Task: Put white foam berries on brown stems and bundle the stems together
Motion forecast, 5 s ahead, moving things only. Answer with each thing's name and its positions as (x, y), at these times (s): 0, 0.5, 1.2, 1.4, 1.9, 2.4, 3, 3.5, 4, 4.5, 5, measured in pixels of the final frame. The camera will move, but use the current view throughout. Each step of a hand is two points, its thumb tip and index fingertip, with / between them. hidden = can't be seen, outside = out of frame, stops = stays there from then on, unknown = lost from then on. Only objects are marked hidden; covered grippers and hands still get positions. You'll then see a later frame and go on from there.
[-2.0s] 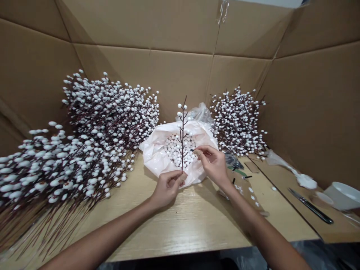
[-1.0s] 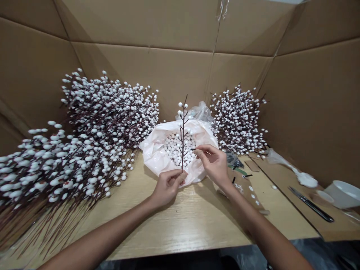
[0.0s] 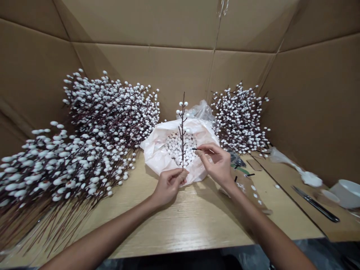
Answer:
brown branched stem with white berries: (183, 134) (186, 133) (198, 135) (198, 135) (198, 135) (198, 134) (197, 135) (198, 135) (198, 135) (195, 133) (190, 133)
small black stick: (196, 149) (211, 138) (215, 134) (213, 135) (212, 135) (212, 136) (213, 135) (213, 135) (213, 136) (215, 135) (222, 131)
right hand: (199, 152)/(197, 150) (214, 139)/(215, 137) (219, 138)/(217, 136) (218, 140)/(215, 137) (216, 142)/(214, 138) (216, 142)/(213, 137) (217, 141)/(216, 136) (217, 142)/(215, 137) (217, 141)/(215, 137) (218, 139)/(217, 136) (227, 135)/(225, 132)

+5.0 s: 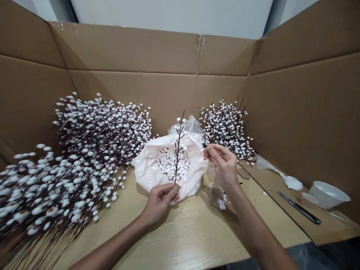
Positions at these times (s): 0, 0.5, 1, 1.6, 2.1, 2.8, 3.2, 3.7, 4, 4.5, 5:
brown branched stem with white berries: (178, 148) (185, 150) (185, 150) (186, 152) (190, 156) stops
small black stick: (205, 146) (204, 131) (199, 132) (207, 134) (213, 134) (209, 134) (208, 137) stops
right hand: (208, 149)/(208, 146) (207, 136)/(207, 132) (203, 136)/(202, 133) (210, 136)/(211, 133) (215, 134)/(215, 132) (211, 138)/(213, 134) stops

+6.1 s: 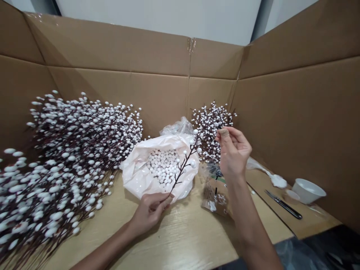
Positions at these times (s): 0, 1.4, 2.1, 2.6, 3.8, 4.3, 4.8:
brown branched stem with white berries: (185, 163) (187, 164) (186, 164) (181, 159) (176, 152) (156, 148) (146, 146)
small black stick: (218, 131) (217, 133) (218, 134) (227, 161) (240, 204) stops
left hand: (171, 199)/(173, 206) (172, 199)/(175, 206) (173, 199)/(175, 205) (170, 199)/(174, 198) (174, 199)/(173, 208) (163, 190)/(166, 205) (159, 187)/(164, 197)
right hand: (223, 131)/(224, 129) (222, 131)/(221, 130) (222, 132)/(220, 131) (228, 160)/(228, 160) (227, 180)/(222, 176) (155, 174)/(152, 175) (146, 169)/(150, 172)

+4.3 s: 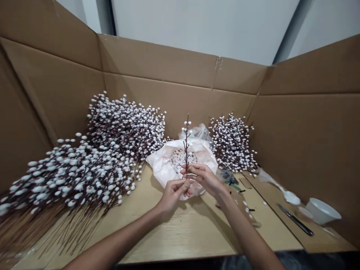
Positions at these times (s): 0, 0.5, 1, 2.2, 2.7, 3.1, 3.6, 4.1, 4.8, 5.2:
brown branched stem with white berries: (187, 148) (181, 145) (209, 135) (196, 138) (190, 142) (186, 148) (184, 150) (182, 151) (179, 154) (177, 155)
white foam berry: hidden hidden hidden (185, 162) (184, 167) (187, 167) (187, 167) (187, 168) (187, 170) (187, 171)
left hand: (192, 182)/(192, 194) (190, 178)/(191, 188) (183, 176)/(183, 176) (185, 165)/(185, 159) (187, 166)/(188, 165) (189, 169)/(189, 164) (188, 168)/(186, 165) (188, 169)/(184, 165) (188, 173)/(183, 168) (187, 173)/(183, 169)
right hand: (189, 168)/(184, 169) (182, 163)/(182, 166) (204, 154)/(203, 157) (200, 158)/(199, 167) (198, 162)/(199, 168) (194, 167)/(196, 173) (194, 169)/(196, 175) (192, 170)/(196, 177) (191, 173)/(196, 179) (190, 174)/(193, 179)

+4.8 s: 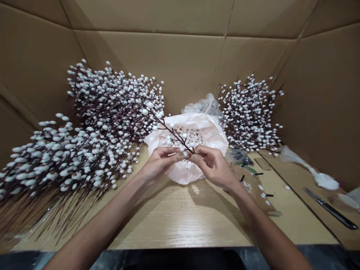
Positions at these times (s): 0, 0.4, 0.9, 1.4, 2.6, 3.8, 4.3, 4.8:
brown branched stem with white berries: (173, 133) (172, 134) (172, 133) (173, 134) (181, 132) (200, 109) (182, 93) (181, 88)
left hand: (186, 157)/(180, 151) (185, 158)/(180, 152) (185, 157)/(180, 154) (186, 158)/(183, 155) (182, 134)/(179, 125) (209, 114)/(196, 96) (185, 103)/(177, 83) (186, 97)/(171, 81)
right hand: (191, 157)/(197, 164) (190, 158)/(193, 164) (190, 158)/(196, 165) (190, 157)/(196, 165) (183, 157)/(183, 163) (191, 144)/(188, 148) unknown

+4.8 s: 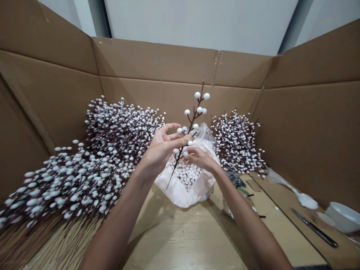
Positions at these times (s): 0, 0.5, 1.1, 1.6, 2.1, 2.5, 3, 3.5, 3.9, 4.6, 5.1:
brown branched stem with white berries: (188, 133) (192, 133) (193, 138) (192, 136) (189, 138) (189, 138) (190, 138) (188, 138) (181, 134) (175, 138) (163, 147)
white foam berry: hidden (209, 133) (207, 133) (203, 135) (199, 138) (198, 139) (200, 137) (197, 138) (191, 130) hidden hidden
left hand: (192, 140)/(180, 127) (197, 141)/(182, 127) (200, 142)/(183, 128) (198, 142)/(180, 126) (197, 144)/(175, 127) (198, 144)/(175, 126) (199, 144)/(175, 123) (196, 142)/(174, 124) (187, 135)/(175, 123) (171, 129)/(175, 124) (162, 122)/(158, 113)
right hand: (182, 156)/(181, 159) (212, 130)/(207, 131) (210, 127)/(207, 133) (204, 128)/(204, 133) (199, 133)/(200, 137) (198, 135)/(198, 137) (201, 136)/(199, 135) (198, 137)/(197, 136) (201, 140)/(192, 133) (166, 178)/(173, 174) (165, 183)/(168, 184)

